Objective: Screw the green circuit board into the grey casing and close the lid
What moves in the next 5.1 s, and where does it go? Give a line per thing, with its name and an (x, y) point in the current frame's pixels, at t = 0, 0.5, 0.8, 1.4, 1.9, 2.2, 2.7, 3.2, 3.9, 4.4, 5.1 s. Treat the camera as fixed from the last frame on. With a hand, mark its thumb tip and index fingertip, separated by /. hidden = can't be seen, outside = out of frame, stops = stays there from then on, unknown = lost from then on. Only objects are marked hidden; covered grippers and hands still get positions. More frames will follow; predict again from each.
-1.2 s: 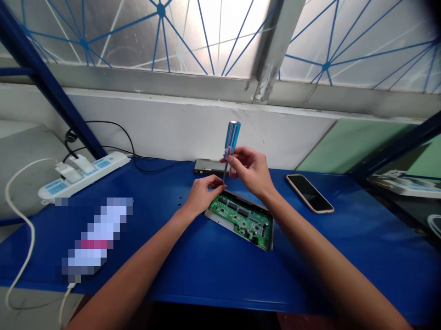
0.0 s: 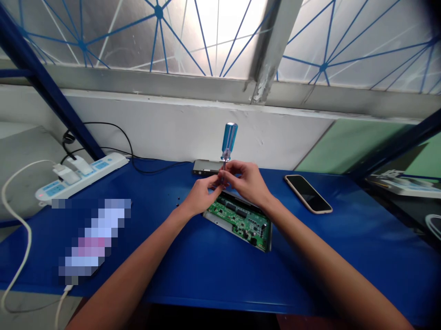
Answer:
left hand: (226, 185)/(229, 184) (227, 184)/(225, 186) (229, 185)/(226, 182) (228, 184)/(224, 185) (226, 184)/(230, 186) (226, 183)/(226, 184) (227, 184)/(227, 178) (229, 183)/(224, 184) (227, 183)/(225, 184) (227, 184)/(228, 182) (228, 183)/(220, 185)
right hand: (222, 172)/(225, 179) (218, 172)/(226, 173) (220, 173)/(223, 176) (217, 170)/(225, 169) (220, 170)/(217, 170) (216, 171)/(221, 166) (220, 170)/(219, 172) (216, 171)/(225, 172) (216, 172)/(219, 165) (218, 170)/(219, 173) (218, 171)/(222, 174)

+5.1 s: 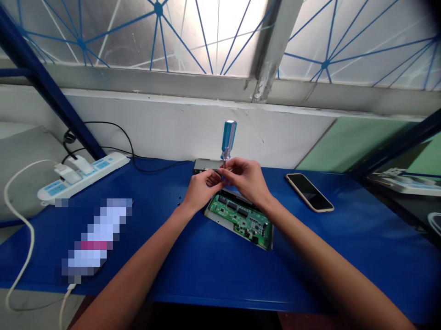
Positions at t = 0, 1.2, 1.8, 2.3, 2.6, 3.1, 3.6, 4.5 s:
blue-handled screwdriver: (227, 149) (257, 141) (256, 141) (240, 149) (233, 154) (227, 153) (223, 152) (219, 151)
left hand: (229, 181)/(221, 184) (208, 190)/(207, 191) (197, 199)/(194, 196) (207, 195)/(218, 194) (208, 195)/(220, 192) (210, 194)/(219, 193) (215, 187)/(218, 188) (217, 188)/(217, 188)
right hand: (219, 170)/(223, 173) (234, 156)/(236, 154) (235, 154)/(238, 157) (226, 163)/(226, 172) (220, 169)/(220, 178) (216, 167)/(217, 177) (213, 167)/(214, 176) (210, 158)/(224, 163)

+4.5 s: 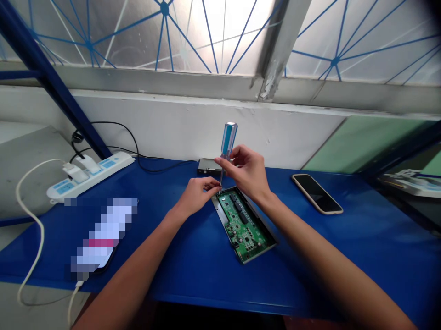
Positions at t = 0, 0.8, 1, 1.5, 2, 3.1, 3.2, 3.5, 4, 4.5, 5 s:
right hand: (217, 158)/(231, 163) (216, 161)/(215, 163) (214, 161)/(224, 160) (215, 160)/(218, 157) (217, 172)/(225, 171) (219, 174)/(215, 174) (216, 175)/(218, 170) (216, 171)/(225, 174) (218, 174)/(214, 174) (217, 168)/(227, 172) (215, 172)/(210, 172)

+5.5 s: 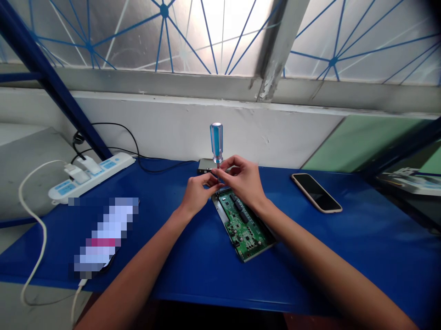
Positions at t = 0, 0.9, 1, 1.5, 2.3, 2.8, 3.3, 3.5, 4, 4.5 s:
blue-handled screwdriver: (218, 153) (224, 153) (224, 151) (224, 152) (223, 153) (224, 154) (256, 141) (267, 149) (290, 167) (266, 188)
left hand: (225, 184)/(219, 186) (224, 182)/(223, 184) (226, 183)/(224, 184) (225, 184)/(228, 181) (225, 185)/(222, 181) (216, 181)/(217, 179) (219, 193)/(218, 189) (212, 189)/(211, 189) (188, 193)/(189, 194) (215, 190)/(216, 191)
right hand: (214, 170)/(222, 172) (212, 175)/(216, 165) (214, 171)/(223, 168) (219, 170)/(216, 171) (216, 173)/(217, 175) (221, 177)/(219, 181) (233, 160)/(235, 164) (243, 159)/(242, 162) (270, 173)/(268, 176) (265, 195)/(270, 200)

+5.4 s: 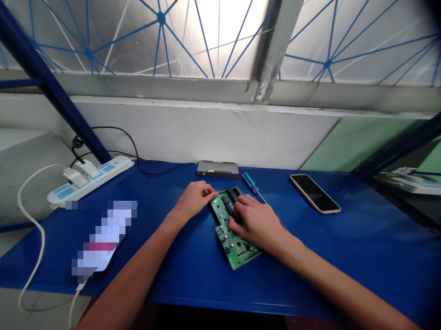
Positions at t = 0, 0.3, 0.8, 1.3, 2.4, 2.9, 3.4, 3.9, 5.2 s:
green circuit board: (236, 229) (223, 232) (214, 203) (218, 198) (230, 207) (223, 192) (220, 194) (217, 192) (236, 208)
grey metal casing tray: (243, 226) (249, 238) stops
left hand: (217, 193)/(216, 196) (213, 188)/(198, 205) (193, 164)/(188, 184) (189, 164)/(189, 182) (223, 194)/(222, 188) (222, 181)/(219, 179) (223, 184)/(220, 183) (217, 179)/(214, 182) (232, 198)/(229, 198)
right hand: (232, 216)/(240, 221) (220, 218)/(227, 222) (236, 203)/(248, 218) (242, 190)/(257, 219) (256, 193)/(238, 199) (219, 234)/(228, 226) (222, 228)/(233, 224) (223, 233)/(243, 240) (235, 198)/(231, 209)

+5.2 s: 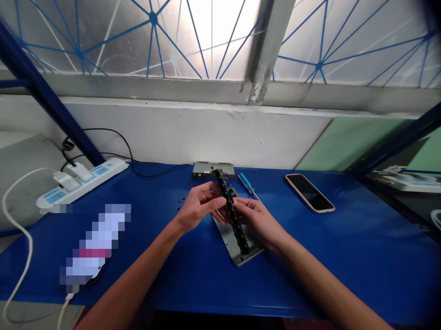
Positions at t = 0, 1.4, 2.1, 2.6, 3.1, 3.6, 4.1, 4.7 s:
green circuit board: (230, 209) (227, 200) (222, 205) (222, 205) (221, 204) (223, 206) (218, 202) (216, 204)
left hand: (226, 200)/(224, 200) (213, 190)/(204, 198) (210, 195)/(201, 199) (210, 196)/(198, 199) (209, 196)/(198, 199) (208, 189)/(198, 197) (206, 183)/(202, 196) (211, 185)/(211, 195)
right hand: (229, 200)/(226, 210) (236, 198)/(249, 224) (244, 198)/(248, 220) (244, 199)/(246, 221) (244, 198)/(246, 222) (241, 206)/(241, 216) (222, 240)/(222, 202) (218, 241)/(220, 201)

